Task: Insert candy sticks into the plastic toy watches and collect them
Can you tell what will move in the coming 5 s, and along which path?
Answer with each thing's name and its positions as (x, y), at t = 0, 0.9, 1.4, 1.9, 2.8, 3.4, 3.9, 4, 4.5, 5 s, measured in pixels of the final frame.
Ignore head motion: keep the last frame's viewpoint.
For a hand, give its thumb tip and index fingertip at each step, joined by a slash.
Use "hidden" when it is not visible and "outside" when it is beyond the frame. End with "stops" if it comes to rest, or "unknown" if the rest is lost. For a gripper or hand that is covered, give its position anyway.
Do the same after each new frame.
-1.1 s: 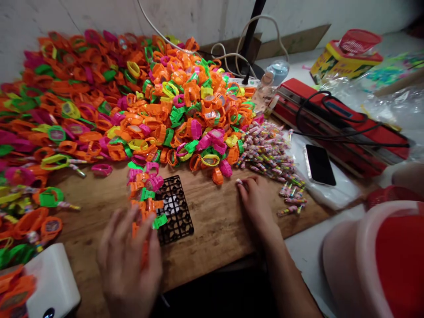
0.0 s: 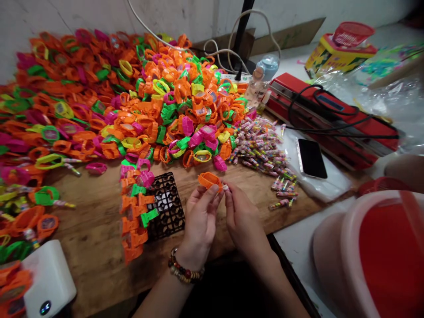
orange toy watch: (210, 182) (192, 200) (194, 201) (179, 235) (163, 251) (167, 247) (167, 245) (167, 245) (160, 242) (150, 262)
wrapped candy stick: (226, 188) (207, 201) hidden hidden hidden hidden hidden hidden hidden hidden
left hand: (218, 185)/(210, 184) (204, 199)/(200, 201) (205, 205)/(201, 212) (181, 250)/(169, 260) (138, 237)/(136, 218) (139, 244)/(136, 220) (145, 255)/(132, 222) (147, 255)/(133, 222) (155, 259)/(127, 230) (153, 270)/(147, 253)
right hand: (228, 195)/(218, 182) (208, 201)/(214, 207) (207, 206)/(211, 216) (183, 242)/(176, 241) (158, 245)/(152, 239) (162, 243)/(155, 232) (162, 237)/(159, 234) (162, 237)/(160, 235) (162, 236)/(162, 237) (164, 266)/(157, 257)

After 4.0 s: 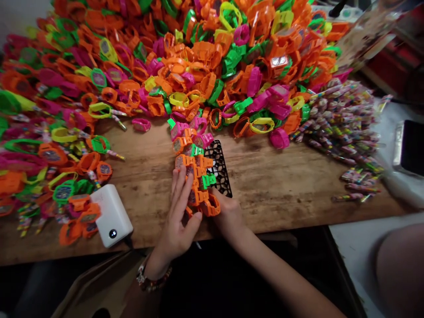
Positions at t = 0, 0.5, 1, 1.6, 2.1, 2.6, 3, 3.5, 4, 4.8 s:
orange toy watch: (211, 205) (202, 201) (197, 215) (200, 241) (218, 203) (250, 214) (271, 230) (284, 234) (276, 242) (302, 248)
wrapped candy stick: hidden hidden hidden hidden hidden (183, 245) (241, 239) (247, 245) (244, 244) (243, 239)
left hand: (201, 209)/(194, 175) (206, 215)/(190, 182) (196, 223)/(192, 208) (205, 256)/(186, 219) (189, 200)/(191, 196) (181, 238)/(184, 228) (237, 245)/(239, 233) (248, 252)/(242, 241) (243, 254)/(239, 244) (246, 252)/(246, 249)
right hand: (205, 197)/(201, 195) (203, 196)/(202, 197) (211, 222)/(204, 213) (209, 237)/(195, 230) (220, 205)/(213, 198) (250, 206)/(242, 188) (284, 220)/(259, 207) (296, 233)/(270, 209) (283, 234)/(257, 223) (276, 255)/(272, 225)

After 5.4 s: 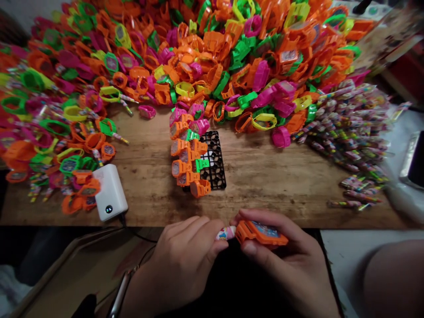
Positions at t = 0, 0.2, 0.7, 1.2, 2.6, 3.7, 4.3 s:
black lattice rack with toy watches: (199, 159) (199, 159) (199, 159) (199, 159) (199, 159) (198, 161) (207, 150)
orange toy watch: (260, 233) (256, 222) (264, 235) (261, 237) (176, 188) (181, 188) (201, 178)
pink toy watch: (281, 136) (281, 136) (281, 136) (281, 136) (281, 136) (281, 136) (275, 144)
wrapped candy stick: (226, 233) (230, 249) (231, 238) (228, 236) hidden hidden hidden
left hand: (222, 240)/(226, 239) (225, 250)/(228, 251) (226, 244)/(227, 247) (225, 242)/(227, 244) (176, 189)/(177, 194) (174, 185)/(177, 193) (192, 178)/(196, 176)
right hand: (239, 242)/(244, 217) (239, 231)/(241, 207) (243, 246)/(246, 217) (240, 241)/(241, 218) (232, 219)/(237, 185) (253, 201)/(255, 179) (274, 141)/(269, 137)

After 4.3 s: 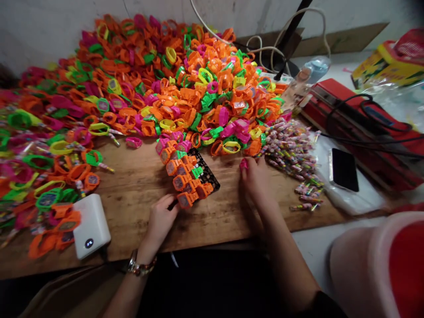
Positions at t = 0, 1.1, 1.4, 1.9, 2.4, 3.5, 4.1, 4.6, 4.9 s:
black lattice rack with toy watches: (191, 174) (189, 169) (191, 168) (189, 169) (187, 162) (176, 172) stops
orange toy watch: (187, 200) (196, 188) (199, 189) (199, 191) (192, 183) (158, 192) stops
pink toy watch: (244, 165) (251, 169) (251, 169) (251, 169) (251, 169) (249, 170) (238, 185) (198, 211) (171, 227)
wrapped candy stick: hidden hidden hidden hidden hidden (269, 173) (247, 188) (203, 213) (188, 222)
left hand: (179, 201)/(183, 199) (189, 192)/(197, 173) (191, 193)/(198, 173) (189, 195)/(197, 175) (201, 188)/(206, 170) (253, 175)/(255, 164) (235, 189)/(241, 174) (189, 225)/(198, 206) (176, 235)/(169, 206)
right hand: (243, 164)/(239, 160) (195, 190)/(195, 194) (199, 191)/(197, 196) (198, 193)/(196, 197) (193, 188)/(190, 183) (270, 178)/(265, 166) (247, 190)/(239, 181) (202, 216)/(192, 212) (190, 226)/(183, 221)

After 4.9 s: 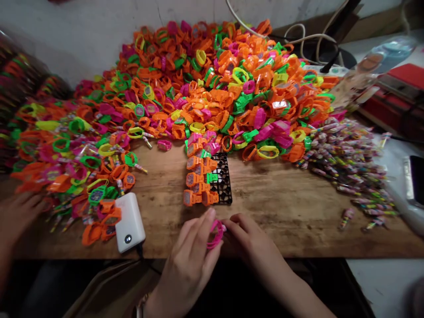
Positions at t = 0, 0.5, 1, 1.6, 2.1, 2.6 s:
pink toy watch: (215, 235) (215, 215) (206, 204) (203, 204) (204, 207) (201, 203)
left hand: (216, 243)/(215, 213) (191, 201)/(194, 191) (193, 203)/(194, 190) (209, 211)/(198, 187) (206, 215)/(198, 187) (202, 207)/(194, 185)
right hand: (227, 233)/(217, 227) (204, 209)/(201, 210) (202, 206)/(198, 207) (201, 208)/(199, 211) (223, 205)/(214, 193) (208, 199)/(209, 197)

